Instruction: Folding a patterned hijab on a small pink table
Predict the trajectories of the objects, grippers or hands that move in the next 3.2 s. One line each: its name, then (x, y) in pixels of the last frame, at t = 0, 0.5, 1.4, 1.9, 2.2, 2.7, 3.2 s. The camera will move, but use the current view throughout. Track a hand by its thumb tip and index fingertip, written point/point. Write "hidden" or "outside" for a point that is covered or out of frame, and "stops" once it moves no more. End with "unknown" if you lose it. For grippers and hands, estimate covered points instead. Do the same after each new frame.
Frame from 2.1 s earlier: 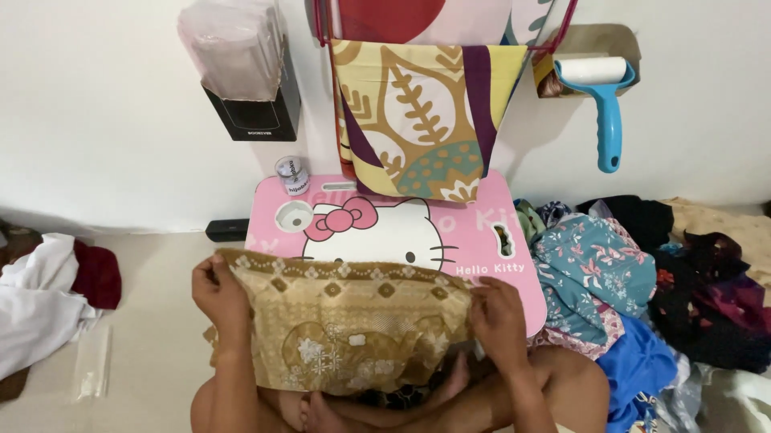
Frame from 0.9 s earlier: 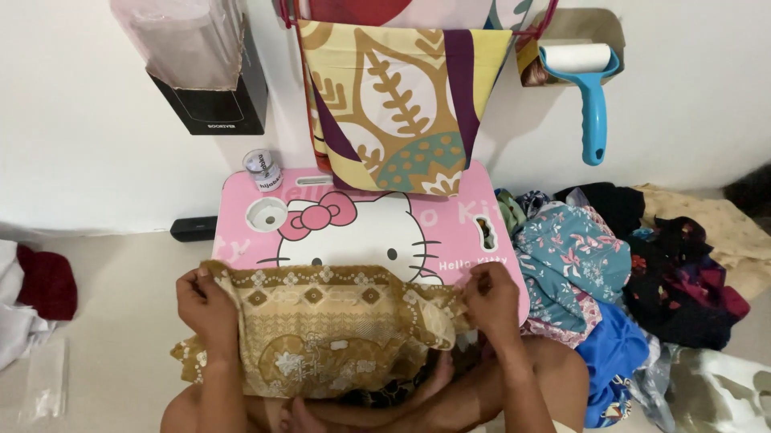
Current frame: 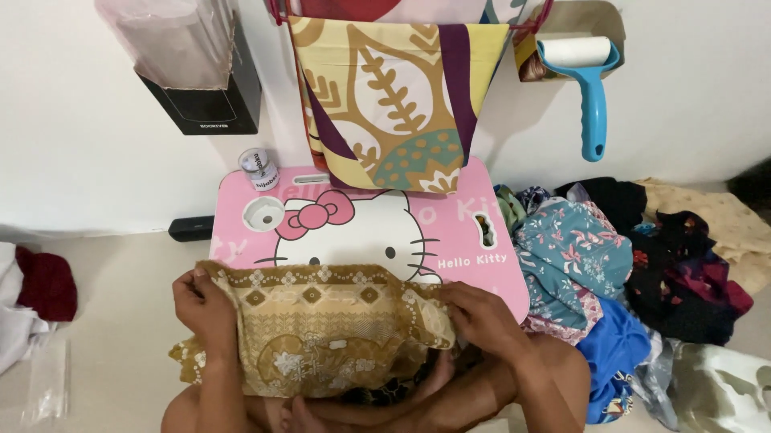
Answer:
gold-brown patterned hijab: (328, 330) (327, 331) (340, 329) (347, 330) stops
left hand: (195, 273)/(203, 279) (197, 272)/(205, 279) (198, 272)/(207, 278) (200, 273)/(205, 278) (198, 272)/(206, 278) (198, 271)/(205, 276) (209, 268)/(210, 265)
right hand: (458, 308)/(437, 297) (446, 308)/(437, 307) (416, 358)/(429, 339) (484, 281)/(482, 276) (487, 283)/(477, 285) (481, 285)/(475, 287) (468, 290)/(466, 281)

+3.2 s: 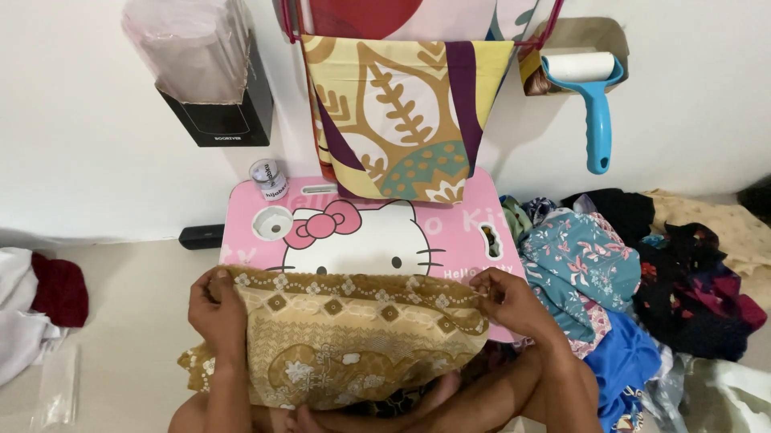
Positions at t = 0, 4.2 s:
gold-brown patterned hijab: (354, 338) (383, 387)
left hand: (220, 274)/(221, 271) (6, 362)/(1, 357)
right hand: (475, 300)/(473, 290) (690, 311)/(705, 301)

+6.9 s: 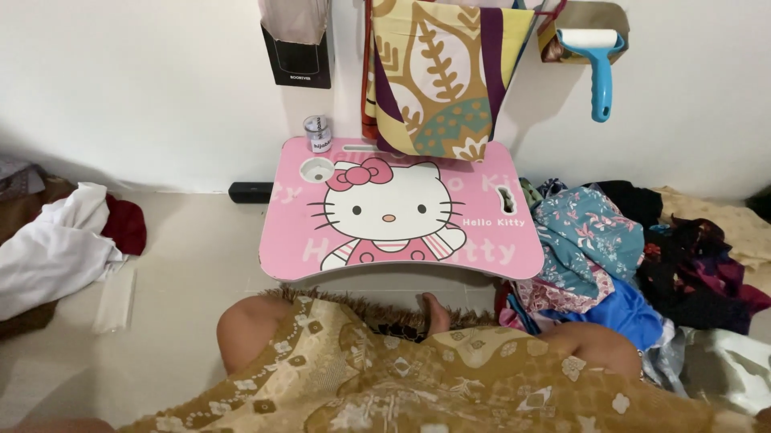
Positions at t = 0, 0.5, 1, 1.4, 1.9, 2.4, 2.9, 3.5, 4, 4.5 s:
gold-brown patterned hijab: hidden (391, 305) (398, 262) (395, 242) (393, 241) (393, 244) (399, 248) (415, 255) (413, 238) (396, 222)

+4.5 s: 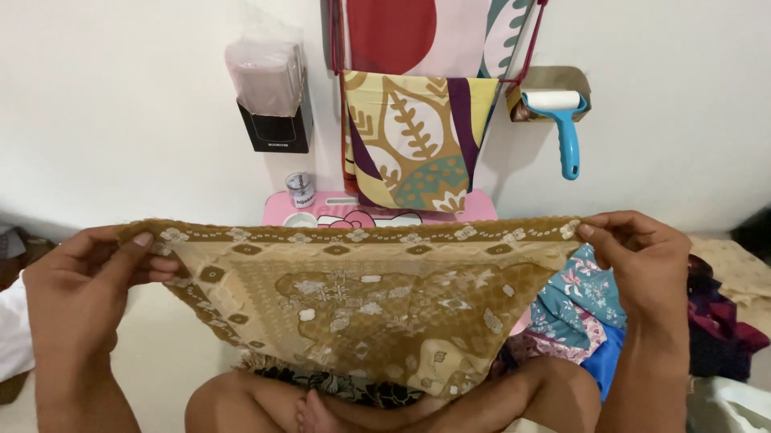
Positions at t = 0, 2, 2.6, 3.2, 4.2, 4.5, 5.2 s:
gold-brown patterned hijab: (373, 301) (378, 309) (378, 289) (379, 276) (380, 284) (374, 282) (390, 282)
left hand: (149, 236)/(148, 232) (186, 236)/(175, 226) (284, 236)/(270, 215) (293, 233)/(284, 215) (332, 273)/(315, 254) (330, 264)/(314, 244) (316, 255)/(304, 241)
right hand: (582, 226)/(586, 222) (609, 277)/(621, 270) (465, 222)/(484, 210) (453, 231)/(475, 209) (449, 268)/(464, 245) (424, 268)/(439, 245) (476, 255)/(492, 232)

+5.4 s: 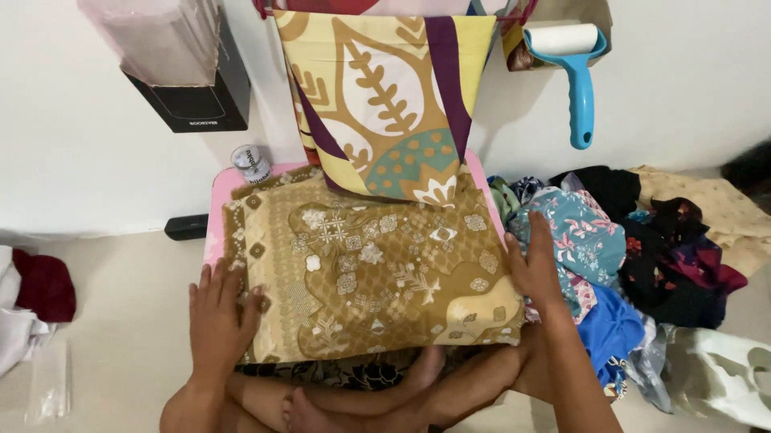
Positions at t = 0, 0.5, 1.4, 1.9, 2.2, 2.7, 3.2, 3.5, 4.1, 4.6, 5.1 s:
gold-brown patterned hijab: (371, 271) (363, 271) (360, 267) (354, 258) (357, 260) (356, 258) (352, 257) (355, 255) (356, 257) (355, 254) (345, 256)
left hand: (255, 297)/(243, 269) (296, 268)/(278, 240) (293, 277)/(282, 248) (293, 278)/(287, 251) (319, 286)/(310, 254) (305, 289)/(293, 252) (475, 328)/(470, 276) (472, 326)/(472, 274) (455, 309)/(473, 275) (482, 308)/(470, 270) (464, 318)/(457, 268)
right hand: (509, 237)/(532, 212) (430, 256)/(436, 226) (429, 254)/(436, 226) (410, 263)/(416, 231) (399, 283)/(397, 253) (512, 294)/(511, 282) (500, 294)/(501, 293) (492, 300)/(502, 275) (497, 298)/(506, 288) (500, 277)/(501, 263) (465, 274)/(476, 245)

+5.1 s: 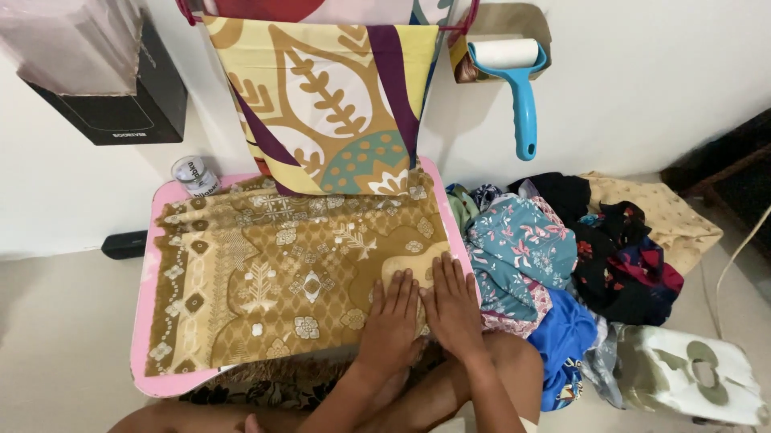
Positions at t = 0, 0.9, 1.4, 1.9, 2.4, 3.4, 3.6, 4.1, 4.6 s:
left hand: (426, 333)/(417, 283) (300, 349)/(304, 335) (313, 332)/(333, 346) (271, 341)/(298, 359) (244, 353)/(266, 374) (177, 365)/(196, 367) (178, 360)/(199, 366) (171, 362)/(180, 379) (242, 313)/(238, 296)
right hand: (425, 289)/(436, 258) (332, 311)/(328, 267) (294, 304)/(293, 257) (292, 322)/(297, 258) (270, 320)/(278, 261) (220, 337)/(235, 275) (229, 323)/(235, 273) (180, 320)/(192, 269) (337, 282)/(339, 256)

